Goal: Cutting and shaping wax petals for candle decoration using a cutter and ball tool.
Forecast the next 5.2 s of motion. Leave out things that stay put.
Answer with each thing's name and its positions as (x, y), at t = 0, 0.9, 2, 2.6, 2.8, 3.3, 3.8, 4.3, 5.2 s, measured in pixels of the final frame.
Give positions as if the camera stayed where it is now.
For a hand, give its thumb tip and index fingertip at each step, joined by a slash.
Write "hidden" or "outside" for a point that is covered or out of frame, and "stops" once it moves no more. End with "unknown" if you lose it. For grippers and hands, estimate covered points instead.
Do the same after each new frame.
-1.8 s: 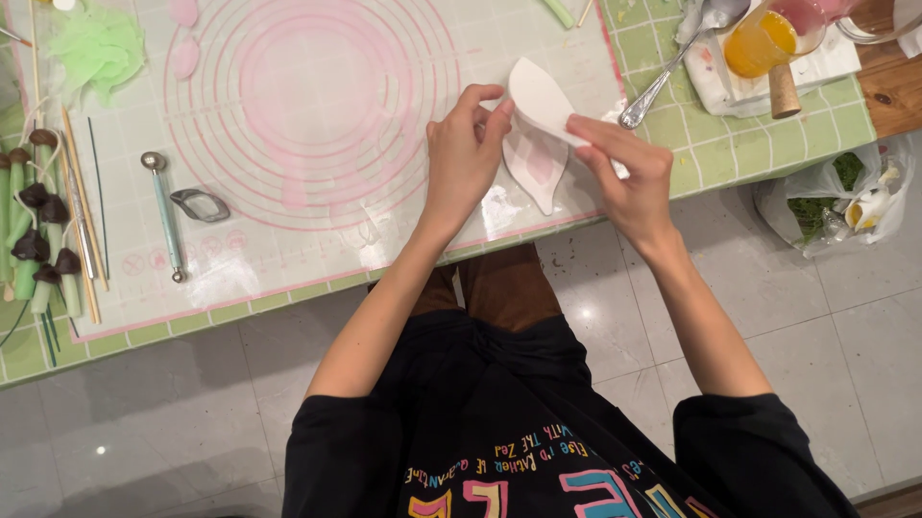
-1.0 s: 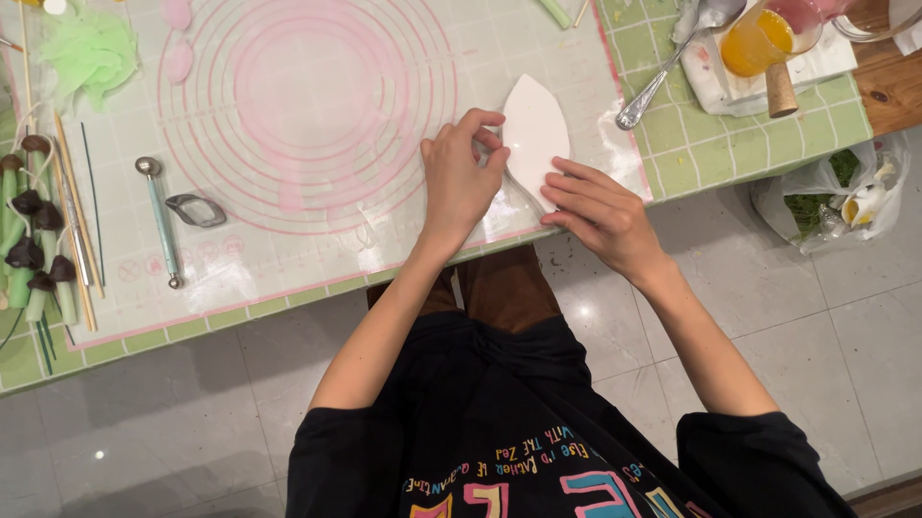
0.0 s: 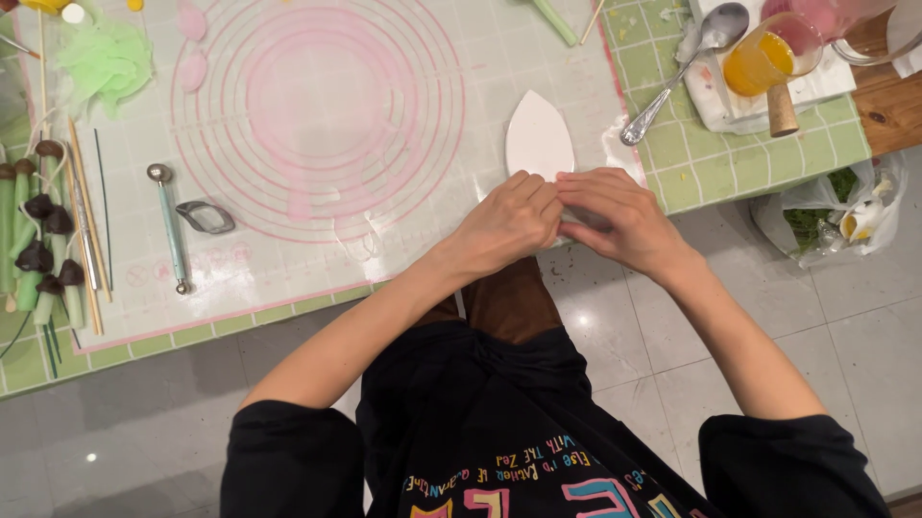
white leaf-shaped silicone mold top half: (540, 150) (539, 147) (540, 142) (542, 136) (542, 138) (545, 122) (548, 123) (543, 131) (541, 133)
white leaf-shaped silicone mold bottom half: hidden (544, 199) (550, 191) (549, 181) (550, 187) (550, 152) (553, 152) (550, 171) (559, 157)
left hand: (542, 222)/(542, 214) (548, 212)/(548, 186) (534, 198)/(539, 179) (536, 189)/(541, 164) (532, 191)/(536, 167) (525, 162)/(530, 156) (529, 166)/(535, 149) (549, 161)/(539, 149) (549, 182)/(543, 152)
right hand: (562, 230)/(558, 195) (558, 204)/(556, 186) (579, 183)/(561, 167) (571, 171)/(562, 155) (585, 167)/(562, 156) (562, 159)/(564, 145) (556, 161)/(571, 149) (573, 166)/(557, 148) (559, 185)/(589, 110)

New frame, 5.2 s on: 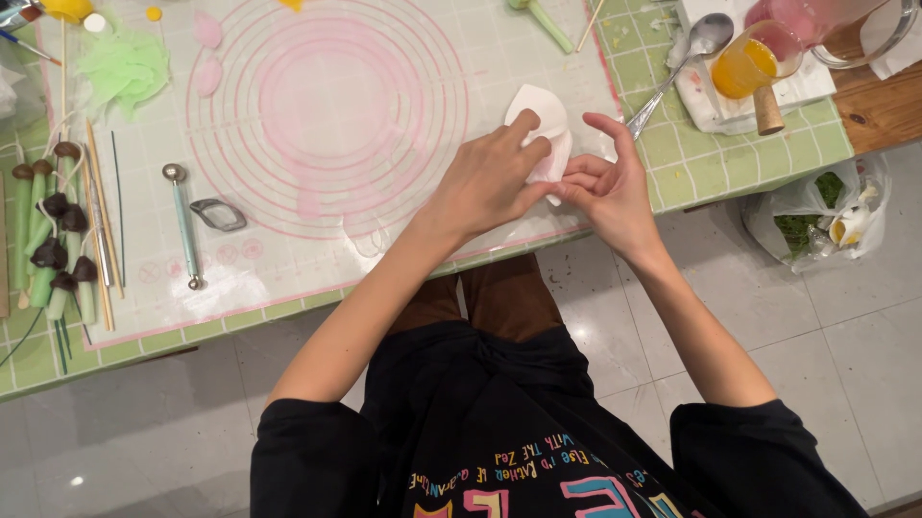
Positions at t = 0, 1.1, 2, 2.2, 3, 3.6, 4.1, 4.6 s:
white leaf-shaped silicone mold top half: (539, 135) (519, 125) stops
pink wax petal: hidden (549, 157) (493, 151) (482, 159) (522, 157) (530, 160) stops
teal ball tool with metal ends: (184, 227) (184, 227) (184, 227) (181, 241) (457, 184) (469, 181) (480, 168) (476, 182)
left hand: (547, 184)/(541, 155) (534, 160)/(536, 161) (197, 218)/(170, 202) (193, 246)/(173, 243) (470, 185)/(452, 191) (480, 183)/(468, 179) (485, 174)/(480, 179) (486, 186)/(474, 186)
right hand: (556, 188)/(584, 117) (596, 161)/(610, 124) (498, 96)/(449, 70) (477, 108)/(439, 84) (555, 88)/(479, 83) (580, 86)/(486, 85) (599, 94)/(498, 90) (592, 104)/(520, 83)

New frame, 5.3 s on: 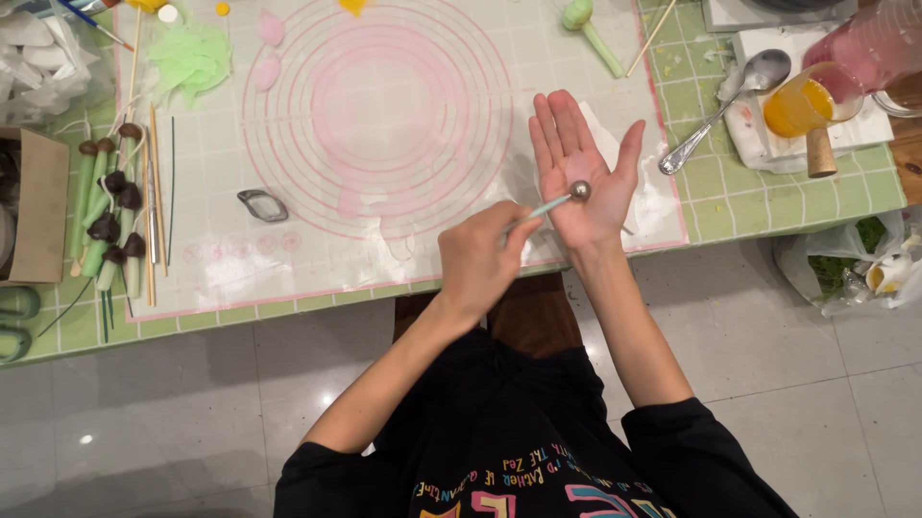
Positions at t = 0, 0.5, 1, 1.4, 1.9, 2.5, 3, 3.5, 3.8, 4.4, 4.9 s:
pink wax petal: (576, 176) (530, 177) (499, 201) (488, 185) (501, 187) (498, 191) (497, 190) (477, 181) (314, 91) (281, 42) (281, 42)
teal ball tool with metal ends: (529, 216) (217, 221) (199, 235) stops
metal petal-shaped cutter: (262, 206) (262, 206) (262, 206) (262, 206) (262, 206) (262, 206) (262, 206) (262, 206) (262, 206) (262, 206) (339, 119)
left hand: (536, 219)/(527, 213) (229, 218)/(214, 220) (492, 191)/(489, 169) (481, 180)/(482, 172) (484, 195)/(493, 179) (487, 196)/(491, 184) (478, 189)/(485, 179) (466, 181)/(467, 169) (303, 91)/(307, 86) (214, 138)/(203, 133) (353, 145)/(333, 92)
right hand: (648, 122)/(559, 96) (600, 115)/(518, 74) (564, 136)/(460, 107) (502, 184)/(481, 170) (515, 188)/(485, 191) (512, 195)/(485, 196) (509, 196)/(484, 195) (488, 183)/(467, 178) (502, 185)/(487, 166) (535, 157)/(520, 145) (532, 107)/(525, 90)

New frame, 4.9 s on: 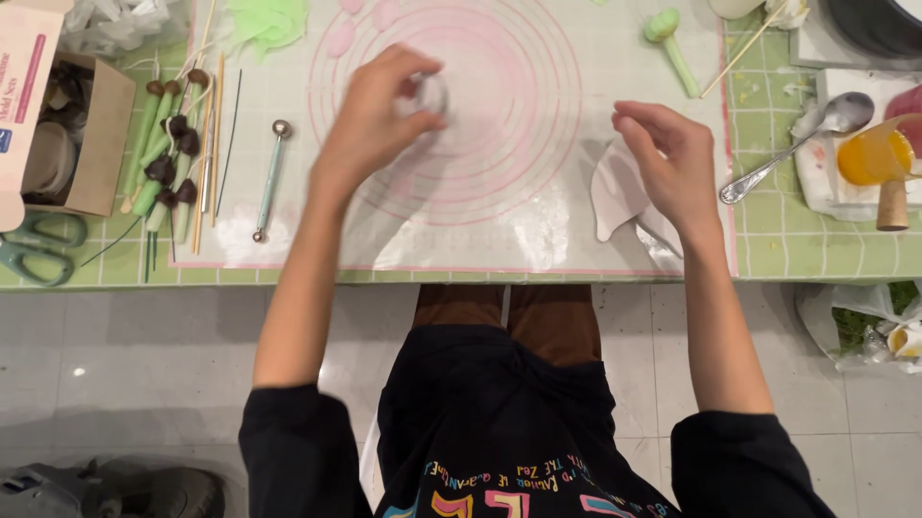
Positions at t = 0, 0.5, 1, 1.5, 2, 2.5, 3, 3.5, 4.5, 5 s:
metal petal-shaped cutter: (428, 98) (500, 52) (502, 56) (504, 64) (501, 68) (499, 67) (505, 73) (505, 49) (611, 179) (603, 178)
pink wax petal: hidden hidden hidden hidden hidden (502, 72) (502, 72) (506, 54) (627, 175) (618, 168)
left hand: (440, 125)/(435, 70) (508, 82)/(510, 30) (506, 65)/(507, 11) (506, 81)/(505, 37) (504, 84)/(500, 42) (511, 92)/(497, 47) (518, 102)/(507, 47) (506, 49)/(505, 15) (631, 180)/(641, 169) (616, 180)/(618, 166)
right hand: (626, 122)/(620, 105) (553, 54)/(546, 34) (515, 75)/(517, 31) (514, 90)/(515, 50) (519, 93)/(518, 54) (563, 88)/(530, 54) (564, 84)/(531, 59) (539, 105)/(556, 27) (642, 193)/(641, 159) (636, 183)/(633, 160)

